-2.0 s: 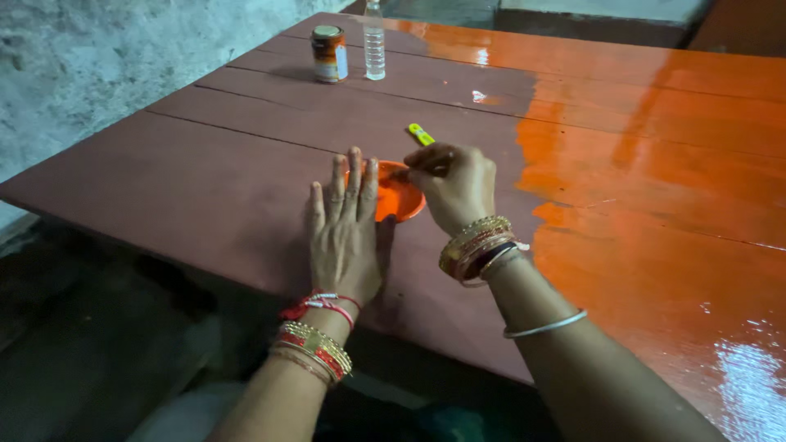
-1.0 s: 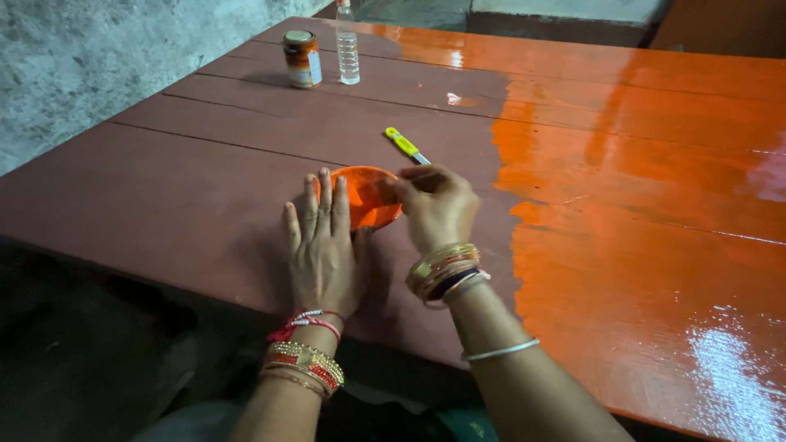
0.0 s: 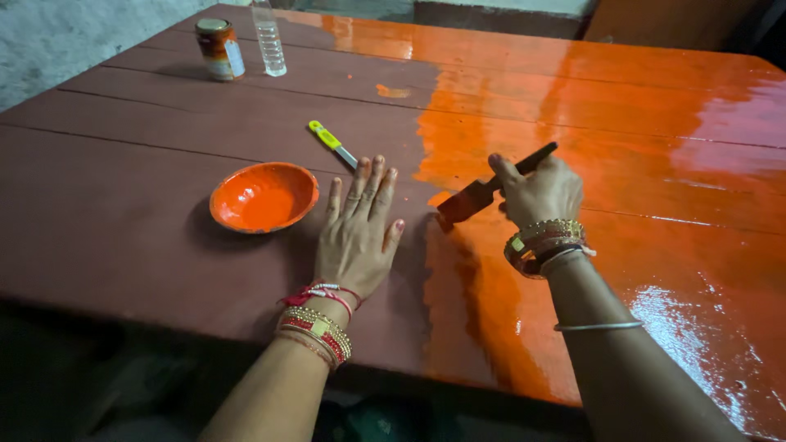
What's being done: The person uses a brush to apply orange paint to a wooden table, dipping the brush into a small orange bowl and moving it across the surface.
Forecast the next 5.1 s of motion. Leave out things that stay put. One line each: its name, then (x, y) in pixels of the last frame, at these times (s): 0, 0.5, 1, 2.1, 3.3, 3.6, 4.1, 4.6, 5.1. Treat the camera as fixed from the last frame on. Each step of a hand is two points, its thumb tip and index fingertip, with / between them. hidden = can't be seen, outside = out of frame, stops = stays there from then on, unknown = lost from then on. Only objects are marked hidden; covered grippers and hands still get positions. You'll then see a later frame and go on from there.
dark-handled paintbrush: (495, 184) (475, 191) (490, 169) (508, 133) (513, 147) (495, 148) (459, 134) (481, 165) (479, 160)
right hand: (494, 161)/(509, 184) (475, 177)/(484, 187) (490, 149)/(497, 160) (501, 125)/(512, 125) (509, 136)/(522, 136) (486, 139)/(493, 138) (454, 130)/(453, 126) (473, 164)/(473, 168) (470, 153)/(475, 148)

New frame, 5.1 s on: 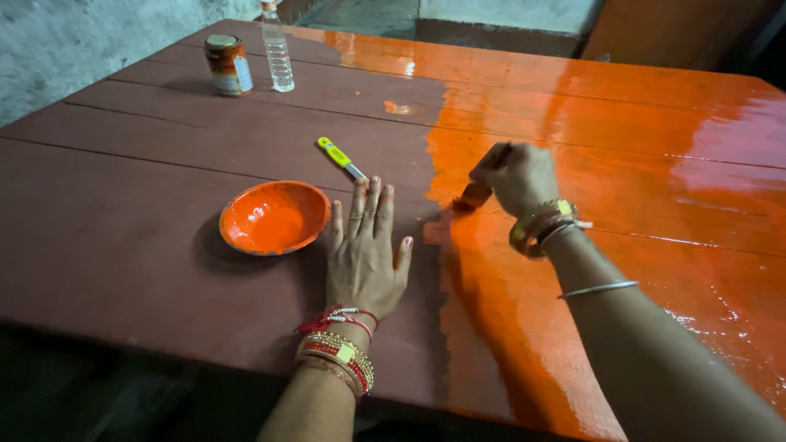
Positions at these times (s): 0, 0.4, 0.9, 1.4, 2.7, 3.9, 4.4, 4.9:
dark-handled paintbrush: (485, 178) (474, 188) (470, 174) (464, 201) (491, 209) (496, 168) (514, 191) (525, 207)
left hand: (408, 240)/(385, 184) (405, 237)/(380, 182) (407, 236)/(382, 181) (402, 236)/(389, 180) (390, 260)/(379, 203) (392, 258)/(375, 201) stops
right hand: (476, 170)/(481, 166) (476, 172)/(485, 183) (469, 157)/(476, 167) (465, 178)/(473, 187) (495, 191)/(499, 191) (495, 156)/(502, 159) (513, 177)/(519, 177) (522, 189)/(532, 187)

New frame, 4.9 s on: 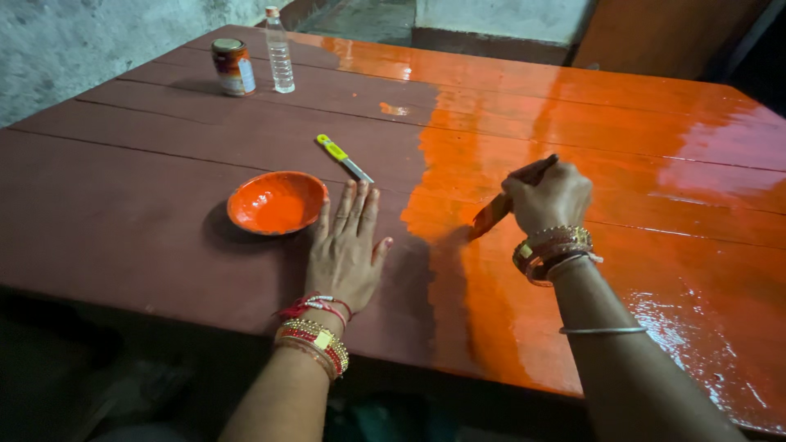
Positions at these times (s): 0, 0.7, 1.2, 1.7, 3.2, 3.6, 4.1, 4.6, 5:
dark-handled paintbrush: (512, 196) (561, 188) (556, 175) (566, 174) (628, 189) (548, 190) (509, 152) (416, 150) (350, 161)
left hand: (389, 238)/(371, 186) (390, 237)/(379, 185) (417, 223)/(405, 167) (429, 221)/(417, 165) (457, 209)/(441, 154) (458, 210)/(443, 158) (427, 209)/(408, 157) (306, 212)/(268, 154) (225, 240)/(172, 178)
right hand: (510, 180)/(519, 178) (561, 172)/(575, 179) (551, 165)/(563, 166) (563, 162)/(571, 160) (624, 173)/(633, 179) (542, 171)/(550, 171) (508, 133)/(512, 140) (416, 133)/(422, 126) (345, 141)/(355, 139)

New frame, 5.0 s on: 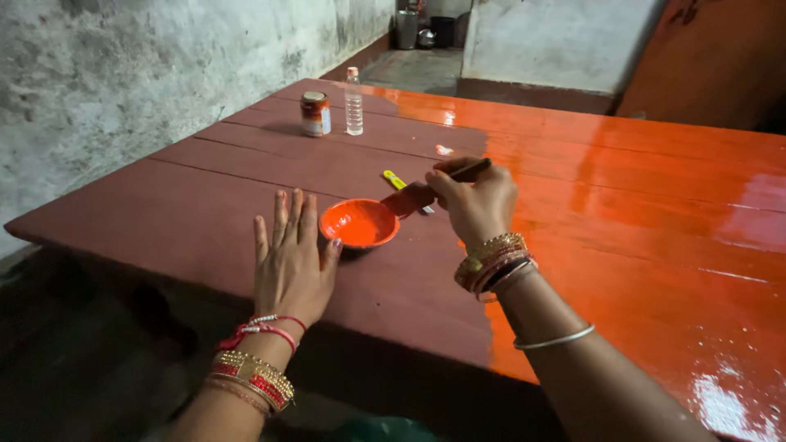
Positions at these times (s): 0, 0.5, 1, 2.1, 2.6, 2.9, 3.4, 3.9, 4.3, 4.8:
dark-handled paintbrush: (434, 187) (394, 200) (384, 219) (458, 240) (490, 267) (462, 298) (450, 314) (460, 299) (450, 291) (463, 284)
left hand: (336, 240)/(307, 193) (333, 244)/(303, 199) (337, 252)/(311, 205) (363, 267)/(339, 219) (372, 288)/(355, 239) (363, 294)/(357, 247) (359, 299)/(349, 251) (343, 311)/(320, 260) (327, 310)/(305, 265) (342, 298)/(319, 256)
right hand: (432, 172)/(438, 171) (387, 192)/(395, 181) (372, 204)/(386, 205) (453, 229)/(457, 233) (479, 264)/(478, 269) (453, 290)/(459, 293) (441, 311)/(442, 317) (447, 290)/(453, 294) (451, 279)/(449, 283) (461, 275)/(461, 274)

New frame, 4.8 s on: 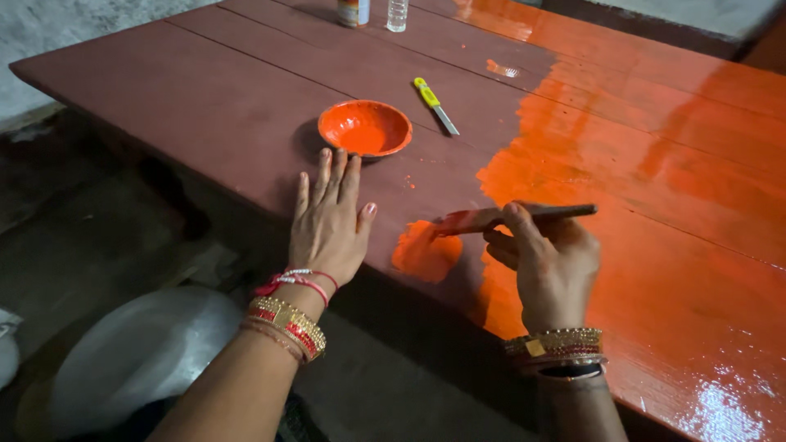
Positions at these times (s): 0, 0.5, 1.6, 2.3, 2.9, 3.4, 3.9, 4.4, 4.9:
dark-handled paintbrush: (513, 217) (529, 214) (534, 245) (516, 275) (495, 302) (491, 293) (468, 282) (470, 268) (538, 248)
left hand: (371, 206)/(353, 155) (389, 192)/(375, 145) (403, 191)/(384, 132) (403, 226)/(383, 157) (403, 271)/(375, 190) (394, 271)/(366, 190) (384, 267)/(357, 185) (388, 261)/(362, 180) (395, 251)/(377, 172)
right hand: (515, 206)/(513, 206) (528, 199)/(526, 201) (526, 230)/(525, 232) (519, 265)/(516, 266) (492, 295)/(495, 292) (504, 281)/(505, 278) (469, 271)/(473, 272) (472, 254)/(474, 255) (530, 236)/(535, 244)

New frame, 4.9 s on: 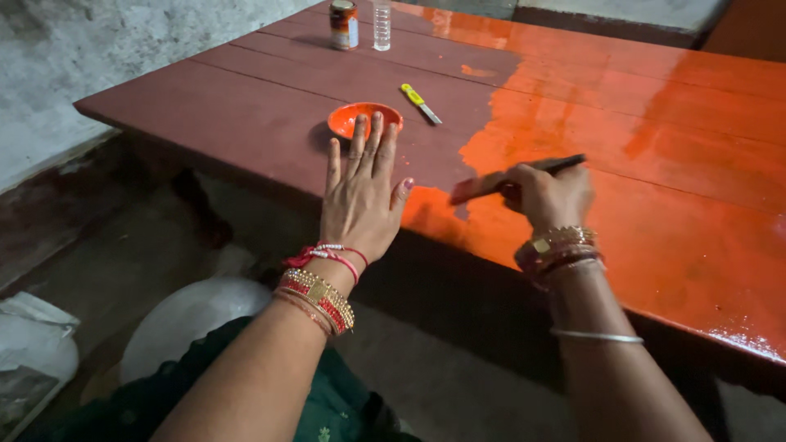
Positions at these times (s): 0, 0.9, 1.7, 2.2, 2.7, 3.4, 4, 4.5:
dark-handled paintbrush: (516, 177) (511, 172) (560, 185) (534, 221) (510, 193) (527, 172) (449, 95) (411, 114)
left hand: (408, 181)/(391, 118) (423, 179)/(402, 116) (425, 174)/(404, 114) (424, 175)/(398, 117) (438, 179)/(417, 126) (427, 167)/(409, 113) (368, 144)/(345, 92) (358, 151)/(335, 103)
right hand: (508, 167)/(514, 175) (515, 147)/(517, 168) (561, 164)/(571, 185) (534, 204)/(543, 226) (514, 167)/(518, 199) (533, 146)/(544, 173) (445, 83)/(448, 85) (405, 108)/(413, 103)

